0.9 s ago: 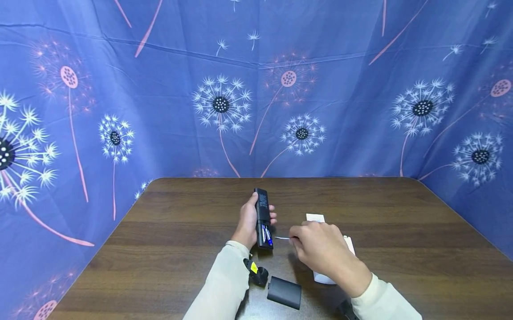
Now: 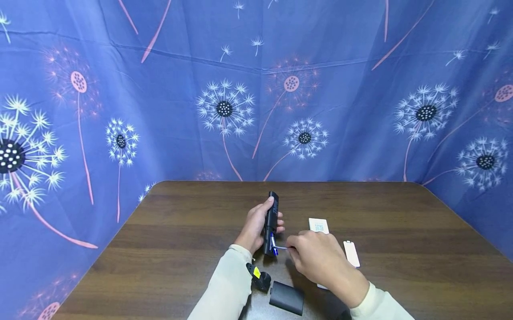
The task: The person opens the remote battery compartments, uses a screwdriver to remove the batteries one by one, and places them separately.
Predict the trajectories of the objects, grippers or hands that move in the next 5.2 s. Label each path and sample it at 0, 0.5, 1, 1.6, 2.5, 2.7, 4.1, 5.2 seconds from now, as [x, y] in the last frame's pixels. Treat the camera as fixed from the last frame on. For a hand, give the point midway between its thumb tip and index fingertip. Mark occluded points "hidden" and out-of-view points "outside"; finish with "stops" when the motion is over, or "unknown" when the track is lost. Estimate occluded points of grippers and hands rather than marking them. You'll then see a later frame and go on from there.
yellow-handled screwdriver: [285, 248] [286, 248] [289, 247] [288, 247] [287, 240] [287, 237] [283, 233] [285, 237]
blue and silver battery: [274, 246] [276, 252] [293, 261] hidden hidden hidden hidden hidden
right hand: [294, 253] [296, 255] [300, 253] [299, 253] [295, 245] stops

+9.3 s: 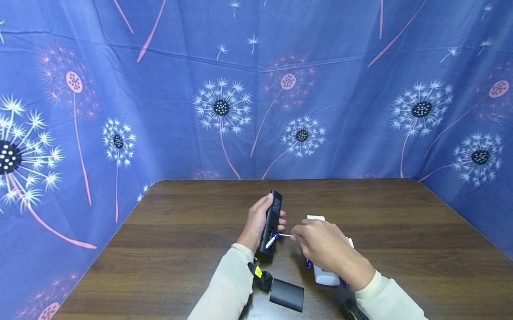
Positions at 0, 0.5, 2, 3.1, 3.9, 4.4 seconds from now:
yellow-handled screwdriver: [289, 236] [291, 236] [299, 246] [306, 242] [308, 244] [318, 239]
blue and silver battery: [273, 241] [273, 241] [299, 268] [307, 274] stops
right hand: [298, 241] [299, 241] [306, 251] [312, 248] [313, 250] [323, 246]

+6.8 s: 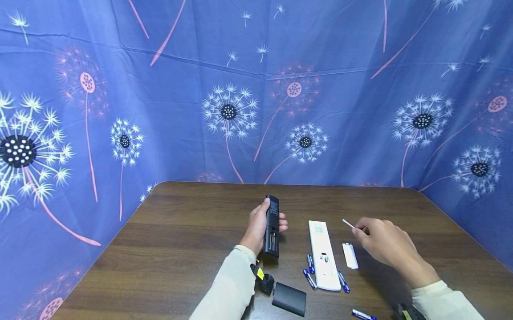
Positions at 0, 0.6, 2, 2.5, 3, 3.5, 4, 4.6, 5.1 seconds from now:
black remote control: [272, 226] [272, 226] [272, 226] [272, 227] [272, 227] [274, 227] [279, 230] [285, 241] [283, 245]
yellow-handled screwdriver: [355, 228] [362, 231] [378, 255] [376, 257] [375, 258] [378, 261] [378, 261] hidden hidden
left hand: [275, 202] [275, 203] [276, 203] [276, 203] [275, 202] [277, 205] [277, 208] [289, 216] [286, 220]
right hand: [362, 233] [368, 237] [370, 243] [370, 246] [369, 248] [368, 243] [363, 240] [353, 248] [350, 252]

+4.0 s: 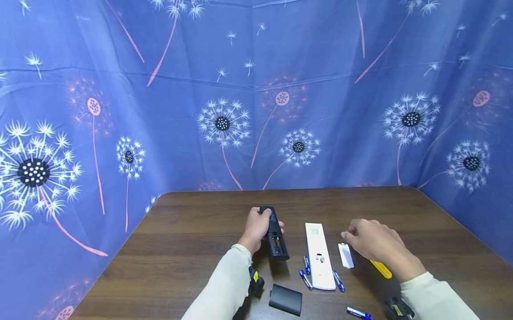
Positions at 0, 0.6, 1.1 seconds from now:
black remote control: [274, 233] [280, 243] [279, 247]
left hand: [272, 212] [283, 218] [281, 223]
right hand: [354, 238] [345, 247] [342, 251]

